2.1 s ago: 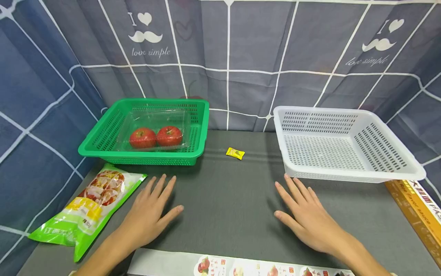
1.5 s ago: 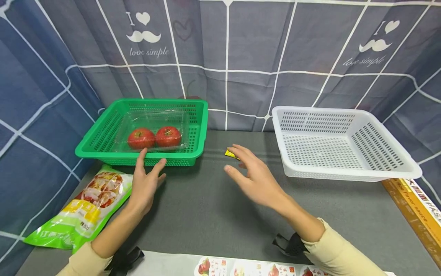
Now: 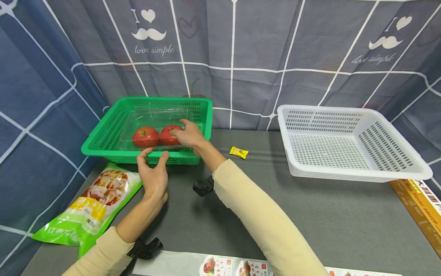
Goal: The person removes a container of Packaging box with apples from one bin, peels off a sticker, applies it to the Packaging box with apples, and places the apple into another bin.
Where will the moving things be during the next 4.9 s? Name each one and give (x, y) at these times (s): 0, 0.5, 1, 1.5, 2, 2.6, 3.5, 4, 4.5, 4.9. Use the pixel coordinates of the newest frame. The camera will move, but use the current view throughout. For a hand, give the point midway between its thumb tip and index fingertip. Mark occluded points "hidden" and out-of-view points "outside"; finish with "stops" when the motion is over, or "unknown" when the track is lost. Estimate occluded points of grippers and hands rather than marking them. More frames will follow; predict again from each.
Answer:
clear plastic box with two apples: (158, 129) (155, 129) (154, 130) (156, 129) (156, 126) (169, 121) (221, 137) (242, 166) (246, 191) (249, 194)
right hand: (172, 125) (171, 125) (167, 125) (169, 128) (171, 125) (191, 120) (257, 142) (286, 174) (287, 197) (285, 200)

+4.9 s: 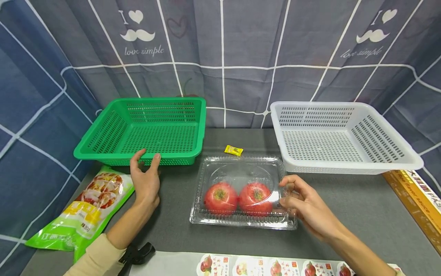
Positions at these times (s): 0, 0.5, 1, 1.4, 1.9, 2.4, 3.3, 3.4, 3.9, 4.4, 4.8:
long white sticker backing strip: (262, 267) (262, 267) (262, 267) (262, 267) (262, 267) (262, 267) (267, 268) (267, 268) (271, 268) stops
left hand: (147, 152) (147, 152) (143, 153) (153, 172) (176, 223) (186, 256) (186, 267) (187, 264) stops
right hand: (280, 196) (277, 194) (276, 191) (279, 191) (270, 227) (230, 256) (212, 264) (211, 265) (206, 261) (207, 264) (208, 265)

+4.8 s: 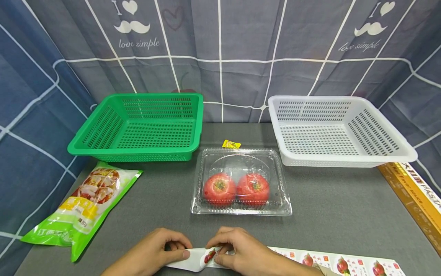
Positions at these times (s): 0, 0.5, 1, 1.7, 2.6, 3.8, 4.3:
white fruit label sticker: (210, 257) (211, 254) (213, 254) (218, 256) (229, 247) (238, 179) (238, 178)
left hand: (187, 257) (186, 255) (187, 251) (187, 252) (189, 251) (188, 197) (199, 183)
right hand: (207, 258) (210, 259) (210, 258) (218, 260) (234, 248) (245, 176) (243, 172)

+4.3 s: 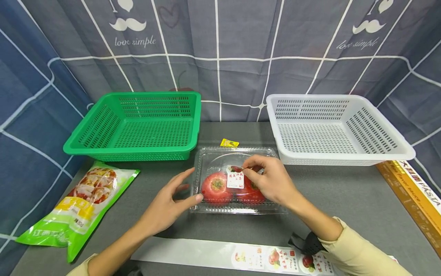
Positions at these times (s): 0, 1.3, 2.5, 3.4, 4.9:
right hand: (242, 171) (241, 171) (231, 172) (235, 187) (247, 164)

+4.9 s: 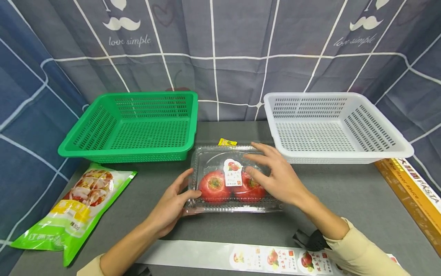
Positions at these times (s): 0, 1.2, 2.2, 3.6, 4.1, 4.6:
clear plastic box with two apples: (236, 179) (237, 178) (237, 179) (254, 158) (274, 128) (296, 115)
white fruit label sticker: (233, 172) (233, 173) (233, 173) (249, 150) (269, 120) (291, 105)
left hand: (195, 181) (194, 181) (196, 190) (203, 169) (226, 139) (258, 122)
right hand: (245, 164) (339, 149) (347, 147) stops

